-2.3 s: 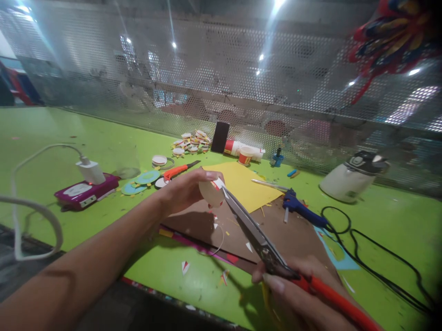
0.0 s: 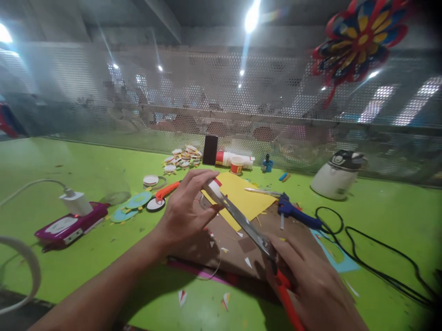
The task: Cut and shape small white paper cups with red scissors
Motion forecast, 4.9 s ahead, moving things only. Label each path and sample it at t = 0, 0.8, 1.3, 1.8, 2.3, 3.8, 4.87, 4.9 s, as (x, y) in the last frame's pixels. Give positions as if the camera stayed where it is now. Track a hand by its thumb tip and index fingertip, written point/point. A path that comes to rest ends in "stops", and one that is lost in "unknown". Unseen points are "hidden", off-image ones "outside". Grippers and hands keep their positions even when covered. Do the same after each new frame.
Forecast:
small white and red paper cup base: (214, 190) (217, 195) (217, 194) (217, 194) stops
large scissors with red and yellow handles: (267, 248) (269, 246) (269, 245) (271, 248) (272, 252) (275, 254) (276, 251) (276, 251)
left hand: (217, 201)/(220, 175) (222, 205)/(225, 179) (221, 205)/(226, 176) (227, 206)/(225, 175) (227, 206)/(227, 174) (228, 210)/(226, 176) (226, 210)/(230, 177) (226, 211)/(230, 177)
right hand: (274, 265)/(262, 239) (284, 261)/(266, 235) (285, 260)/(267, 234) (282, 262)/(267, 232) (283, 267)/(267, 235) (284, 272)/(266, 239) (288, 265)/(268, 237) (288, 265)/(269, 237)

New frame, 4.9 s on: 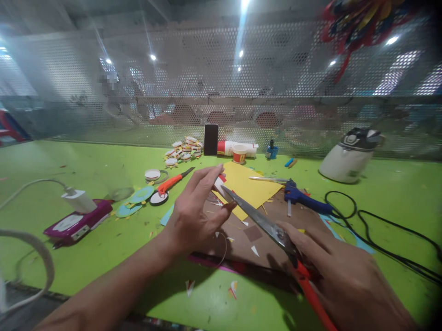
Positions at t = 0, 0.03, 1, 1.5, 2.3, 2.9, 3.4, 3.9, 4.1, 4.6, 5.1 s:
large scissors with red and yellow handles: (283, 239) (283, 239) (280, 236) (279, 235) (280, 237) (282, 241) (280, 238) (281, 239) (281, 236) (291, 232) (270, 236)
left hand: (228, 200)/(229, 165) (229, 201)/(230, 165) (230, 201)/(224, 171) (227, 196)/(220, 171) (229, 199)/(225, 176) (232, 202)/(226, 175) (229, 200)/(227, 175) (223, 198)/(228, 175) (220, 198)/(229, 174) (220, 200)/(230, 174) (229, 204)/(231, 168)

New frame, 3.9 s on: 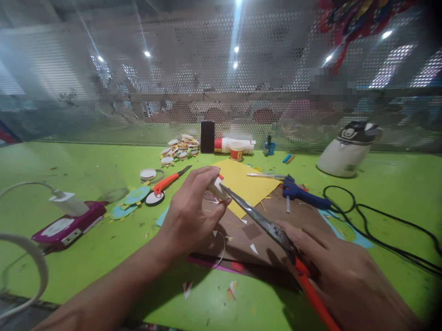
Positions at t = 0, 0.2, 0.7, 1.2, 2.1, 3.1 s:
large scissors with red and yellow handles: (280, 236) (280, 234) (290, 229) (269, 233) (276, 214) (277, 218)
right hand: (293, 253)/(273, 227) (296, 247)/(273, 226) (292, 236)/(275, 230) (283, 242)/(267, 233) (282, 230)/(270, 208) (296, 235)/(276, 207)

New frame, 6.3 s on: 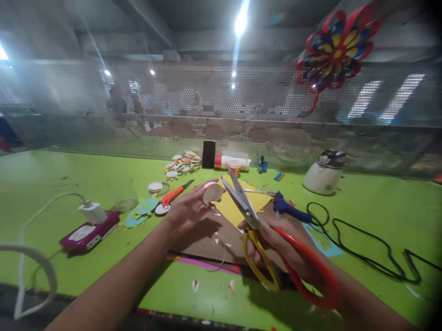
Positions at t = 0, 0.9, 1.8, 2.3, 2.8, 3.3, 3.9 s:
large scissors with red and yellow handles: (251, 219) (249, 232) (251, 232) stops
right hand: (256, 225)/(247, 247) (255, 231)/(241, 250) (259, 226)/(241, 251) (258, 228)/(257, 272) (257, 226)/(241, 248) stops

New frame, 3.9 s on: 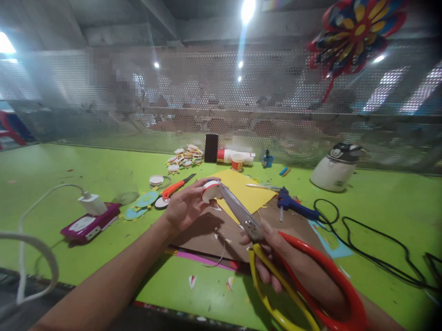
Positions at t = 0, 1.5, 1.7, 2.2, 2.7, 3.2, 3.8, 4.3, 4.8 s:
large scissors with red and yellow handles: (253, 230) (253, 232) (254, 231) (254, 230) (254, 242) stops
left hand: (204, 188)/(217, 181) (206, 189)/(219, 181) (204, 188)/(218, 181) (200, 186)/(212, 176) (203, 190)/(212, 174) (204, 191)/(212, 174) (205, 190)/(213, 176) stops
right hand: (259, 221)/(238, 244) (257, 227)/(240, 251) (260, 226)/(243, 252) (260, 233)/(252, 262) (243, 256)/(239, 252) (239, 259)/(236, 240) (240, 258)/(238, 234) (242, 256)/(236, 238) (242, 257)/(236, 239)

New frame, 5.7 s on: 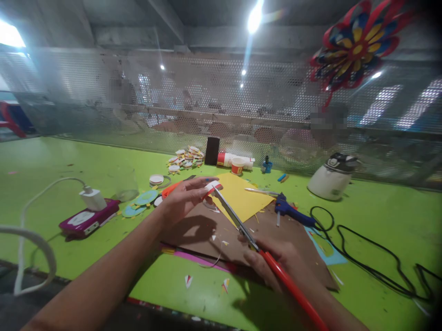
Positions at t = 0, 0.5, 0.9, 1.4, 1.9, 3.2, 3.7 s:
small white and red paper cup base: (213, 188) (205, 180) (203, 181) (201, 179) (203, 180) (213, 188) (211, 189)
large scissors with red and yellow handles: (250, 241) (258, 223) (256, 224) (253, 228) (252, 229) (253, 249) (251, 246)
left hand: (208, 190)/(217, 180) (197, 174)/(209, 173) (197, 174)/(212, 167) (194, 172)/(210, 169) (197, 172)/(209, 175) (210, 191)/(218, 180) (209, 191)/(219, 180)
right hand: (243, 250)/(241, 263) (256, 231)/(250, 251) (256, 232)/(256, 258) (257, 236)/(246, 251) (252, 236)/(252, 265) (242, 256)/(237, 251) (244, 257)/(234, 253)

